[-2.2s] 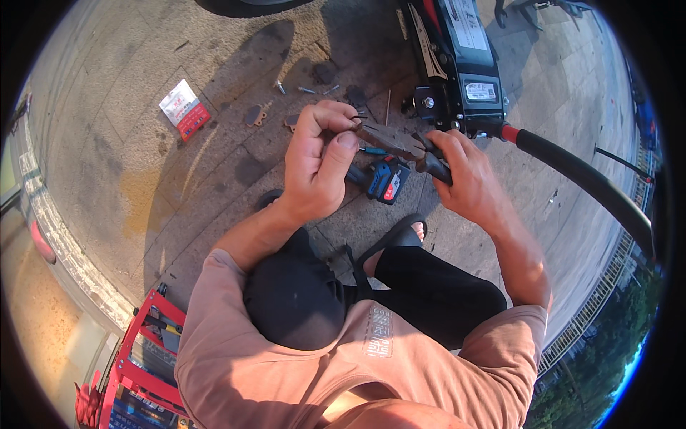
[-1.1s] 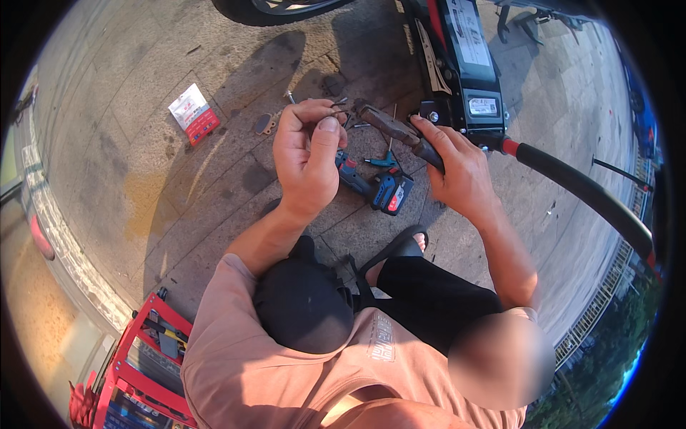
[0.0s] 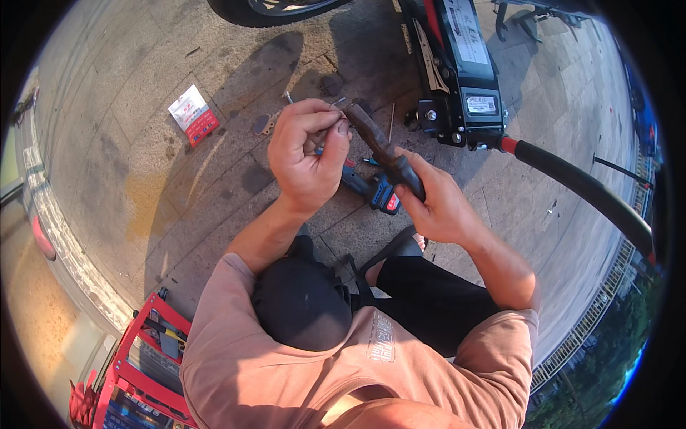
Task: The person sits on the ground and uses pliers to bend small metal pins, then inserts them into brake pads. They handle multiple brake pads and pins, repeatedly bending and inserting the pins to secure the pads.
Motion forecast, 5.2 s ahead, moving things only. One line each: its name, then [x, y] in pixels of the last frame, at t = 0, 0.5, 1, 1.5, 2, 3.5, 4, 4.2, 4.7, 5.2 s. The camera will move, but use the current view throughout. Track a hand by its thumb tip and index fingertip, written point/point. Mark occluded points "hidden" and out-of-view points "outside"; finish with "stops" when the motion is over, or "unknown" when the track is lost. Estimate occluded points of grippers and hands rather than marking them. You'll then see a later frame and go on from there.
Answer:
rusty pliers with black handles: [386, 153] [390, 156] [386, 162] [380, 165] [380, 167] [411, 148] [402, 154] [401, 152] [405, 147] [411, 151]
bent metal wire spring pin: [341, 117] [345, 118] [344, 119] [341, 121] [342, 123] [350, 122] [349, 117] [349, 123] [352, 126] [355, 131]
left hand: [340, 125]/[334, 117] [344, 128]/[339, 118] [341, 129]/[336, 121] [339, 130]/[331, 121] [340, 134]/[331, 126] [334, 125]/[342, 115] [342, 127]/[345, 116] [337, 124]/[345, 117] [343, 125]/[347, 119] [349, 134]/[351, 126]
right hand: [402, 188]/[394, 148] [405, 194]/[396, 151] [399, 201]/[391, 158] [392, 203]/[383, 162] [392, 207]/[379, 168] [444, 181]/[423, 133] [428, 198]/[410, 155] [428, 185]/[412, 140] [436, 174]/[418, 126] [444, 171]/[424, 129]

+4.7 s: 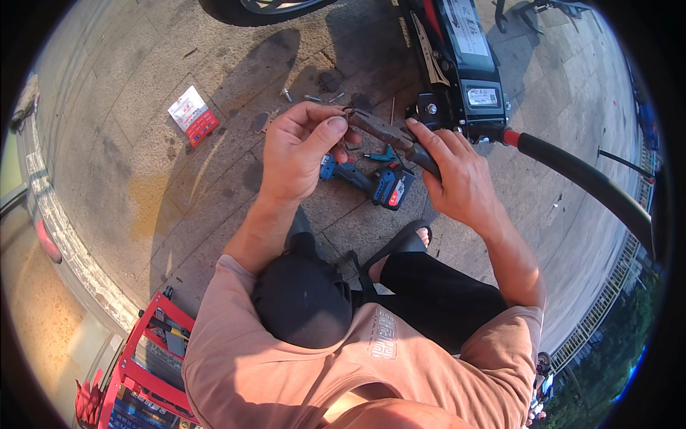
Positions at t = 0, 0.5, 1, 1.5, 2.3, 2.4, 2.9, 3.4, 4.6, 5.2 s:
rusty pliers with black handles: [403, 142] [409, 145] [400, 145] [390, 140] [414, 143] [414, 144] [416, 149] [417, 144] [416, 134] [405, 105]
bent metal wire spring pin: [346, 121] [350, 127] [345, 124] [340, 119] [356, 129] [356, 129] [362, 133] [351, 126] [336, 113] [355, 125]
left hand: [337, 121]/[341, 115] [343, 130]/[346, 122] [339, 126]/[343, 122] [335, 121]/[337, 115] [350, 129]/[350, 123] [350, 130]/[350, 124] [357, 138]/[358, 128] [343, 125]/[343, 117] [332, 124]/[329, 100] [350, 132]/[353, 116]
right hand: [436, 168]/[415, 120] [443, 165]/[421, 123] [424, 170]/[411, 127] [413, 168]/[402, 123] [444, 162]/[424, 118] [445, 163]/[424, 120] [439, 171]/[435, 143] [440, 165]/[430, 129] [406, 172]/[409, 150] [404, 150]/[402, 121]

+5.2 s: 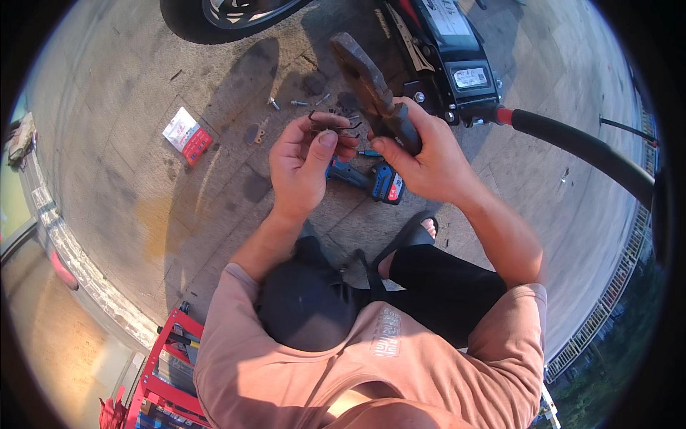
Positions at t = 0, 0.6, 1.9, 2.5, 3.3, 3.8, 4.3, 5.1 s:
rusty pliers with black handles: [381, 99] [391, 145] [400, 144] [393, 131] [392, 133] [397, 136] [396, 127] [394, 121]
bent metal wire spring pin: [332, 127] [309, 121] [320, 123] [308, 120] [307, 121] [316, 122] [312, 113] [317, 114]
left hand: [327, 135]/[330, 118] [300, 123]/[305, 109] [323, 131]/[329, 123] [314, 125]/[319, 118] [315, 123]/[318, 124] [323, 125]/[325, 125] [322, 118]/[324, 112] [323, 119]/[325, 114]
right hand: [386, 145]/[379, 116] [431, 157]/[408, 120] [433, 160]/[422, 128] [423, 142]/[409, 113] [427, 142]/[405, 107] [428, 145]/[421, 117] [425, 138]/[412, 112] [425, 129]/[408, 98]

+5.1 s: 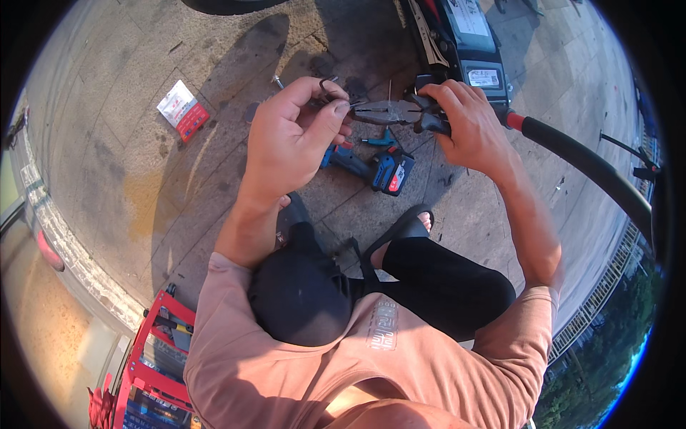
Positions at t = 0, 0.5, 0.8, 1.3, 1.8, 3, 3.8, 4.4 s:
rusty pliers with black handles: [408, 114] [413, 114] [409, 115] [399, 106] [405, 100] [406, 100] [405, 104] [403, 106]
bent metal wire spring pin: [336, 98] [339, 97] [338, 94] [322, 90] stops
left hand: [342, 104]/[343, 98] [348, 105]/[349, 97] [351, 101]/[352, 90] [328, 93]/[327, 83] [328, 93]/[326, 83] [331, 98]/[328, 85] [332, 100]/[329, 88] [327, 96]/[329, 85]
right hand: [438, 125]/[426, 92] [441, 126]/[437, 99] [427, 131]/[424, 104] [438, 119]/[420, 83] [443, 110]/[431, 75] [446, 111]/[436, 71] [445, 110]/[435, 74] [432, 118]/[437, 90]

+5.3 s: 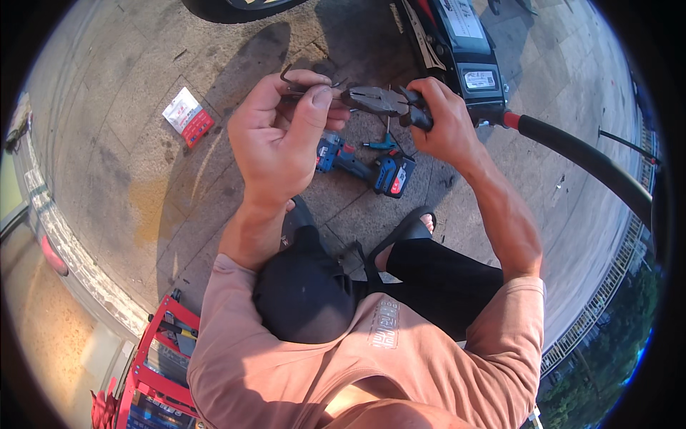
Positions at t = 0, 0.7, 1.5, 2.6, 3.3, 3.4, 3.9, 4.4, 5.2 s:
rusty pliers with black handles: [396, 105] [386, 93] [390, 88] [391, 92] [402, 91] [395, 90] [380, 84] [382, 79] [365, 88]
bent metal wire spring pin: [309, 86] [286, 73] [298, 76] [301, 80] [314, 71] [309, 69] [290, 66] [254, 84] [236, 147]
left hand: [323, 90]/[324, 80] [290, 72]/[298, 68] [309, 76]/[311, 75] [311, 81]/[314, 80] [322, 74]/[326, 71] [316, 70]/[321, 67] [299, 69]/[306, 59] [254, 83]/[264, 82] [234, 150]/[241, 146]
right hand: [414, 119]/[411, 90] [418, 109]/[406, 81] [427, 98]/[416, 68] [425, 102]/[422, 78] [421, 104]/[418, 78] [418, 104]/[414, 77] [400, 102]/[398, 74] [385, 101]/[392, 82] [305, 118]/[303, 107]

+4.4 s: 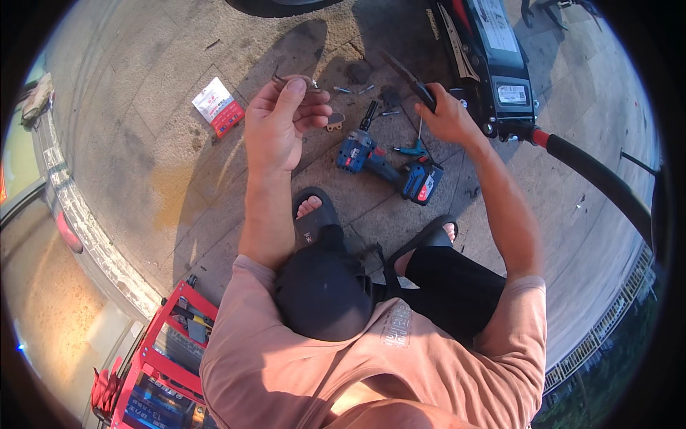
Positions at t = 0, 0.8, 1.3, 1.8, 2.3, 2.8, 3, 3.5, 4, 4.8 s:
rusty pliers with black handles: [417, 86] [400, 93] stops
bent metal wire spring pin: [294, 82] [267, 141] [280, 137] [306, 130] [346, 145] [348, 133] [347, 133] [349, 133] [347, 133] [354, 136]
copper-backed brake pad: [334, 121] [334, 121] [330, 116] [344, 113] [365, 128] [373, 124] [371, 123] [373, 125] [369, 129] [375, 132]
left hand: [294, 81]/[304, 80] [264, 144]/[272, 141] [276, 138]/[278, 131] [309, 136]/[300, 127] [340, 152]/[347, 148] [347, 154]/[349, 141] [344, 151]/[346, 139] [344, 158]/[347, 147] [342, 155]/[333, 123] [344, 155]/[338, 123]
right hand: [419, 108]/[426, 89] [338, 117]/[336, 106] [329, 128]/[334, 115] [347, 115]/[342, 112] [364, 126]/[351, 124] [369, 121]/[355, 118] [368, 122]/[353, 119] [372, 130]/[359, 120] [369, 132]/[358, 127] [374, 135]/[362, 125]

